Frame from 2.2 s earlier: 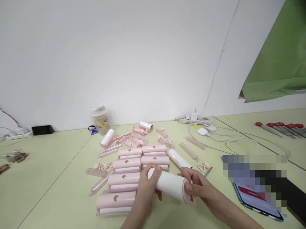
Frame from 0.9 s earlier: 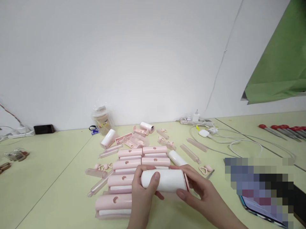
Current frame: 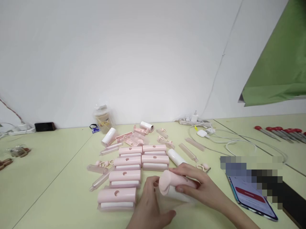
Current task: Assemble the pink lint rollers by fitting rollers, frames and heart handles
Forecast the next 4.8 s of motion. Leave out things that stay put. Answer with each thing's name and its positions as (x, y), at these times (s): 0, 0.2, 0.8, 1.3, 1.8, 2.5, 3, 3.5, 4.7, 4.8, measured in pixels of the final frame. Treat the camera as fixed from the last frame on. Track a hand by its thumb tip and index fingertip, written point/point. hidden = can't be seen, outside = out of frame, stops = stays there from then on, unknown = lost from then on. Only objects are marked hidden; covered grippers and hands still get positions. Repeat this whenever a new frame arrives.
pink lint roller with white roll: (177, 185) (171, 196) (167, 195) (151, 175) (155, 177) stops
white adhesive roll: (146, 126) (146, 126) (146, 126) (146, 126) (146, 126) (144, 126) (163, 144) (183, 209) (190, 186) (190, 186)
translucent roller cover: hidden hidden hidden hidden hidden (143, 130) (162, 151) (179, 221) (159, 207) (164, 212)
pink lint roller with white roll: (117, 198) (117, 198) (117, 198) (118, 201) (125, 193) stops
translucent roller cover: (171, 204) (162, 208) (168, 207) (152, 183) (157, 185) stops
left hand: (171, 214)/(162, 178) (172, 216)/(158, 178) (165, 210)/(156, 176) (122, 208)/(124, 180) (126, 204)/(123, 168) (117, 185)/(120, 180) unknown
right hand: (177, 187)/(168, 173) (174, 198)/(160, 184) (175, 216)/(158, 189) (159, 181)/(149, 165) (157, 181)/(148, 149) (147, 129)/(148, 126) (173, 148)/(171, 140) (194, 225)/(179, 200) (187, 210)/(178, 188) (179, 198)/(166, 183)

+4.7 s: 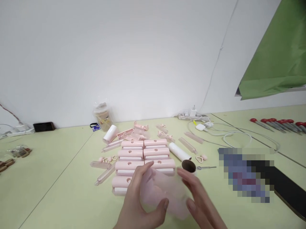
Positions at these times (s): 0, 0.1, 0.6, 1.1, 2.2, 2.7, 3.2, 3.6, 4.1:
white adhesive roll: (188, 169) (188, 169) (188, 169) (188, 169) (193, 170) (174, 145) (189, 158) (186, 157) (182, 154)
translucent roller cover: (164, 194) (168, 201) (166, 199) (173, 196) (172, 185) stops
pink round end cap: hidden hidden hidden (241, 189) hidden (161, 152) (189, 185) (188, 185) (191, 184)
pink round end cap: hidden hidden hidden (255, 214) hidden (183, 153) hidden hidden hidden
left hand: (160, 193)/(152, 164) (164, 189)/(159, 162) (163, 159)/(155, 170) (169, 213)/(166, 184) (198, 178)/(193, 151) (168, 155)/(161, 139) (193, 184)/(200, 180) (190, 185)/(197, 179) (192, 185)/(203, 182)
right hand: (189, 196)/(180, 177) (181, 186)/(168, 173) (171, 189)/(165, 192) (241, 184)/(232, 181) (201, 178)/(192, 164) (182, 140)/(182, 140) (190, 148)/(183, 140) (189, 151)/(181, 142) (197, 195)/(178, 142)

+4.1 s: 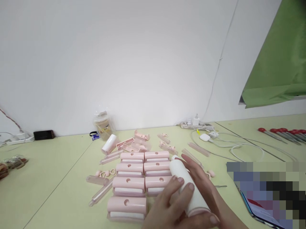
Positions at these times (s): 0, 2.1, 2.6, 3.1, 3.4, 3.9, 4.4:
white adhesive roll: (189, 188) (184, 182) (178, 180) (175, 182) (173, 189) (175, 191) (176, 196)
pink roller frame: (136, 148) (194, 209) (185, 196) (180, 196) (178, 205) (182, 211) (181, 215)
left hand: (201, 214)/(214, 213) (157, 164)/(172, 174) (163, 169)/(164, 167) (164, 169)/(162, 171) (165, 171)/(160, 173) (167, 174)/(161, 176) (168, 177)/(163, 177)

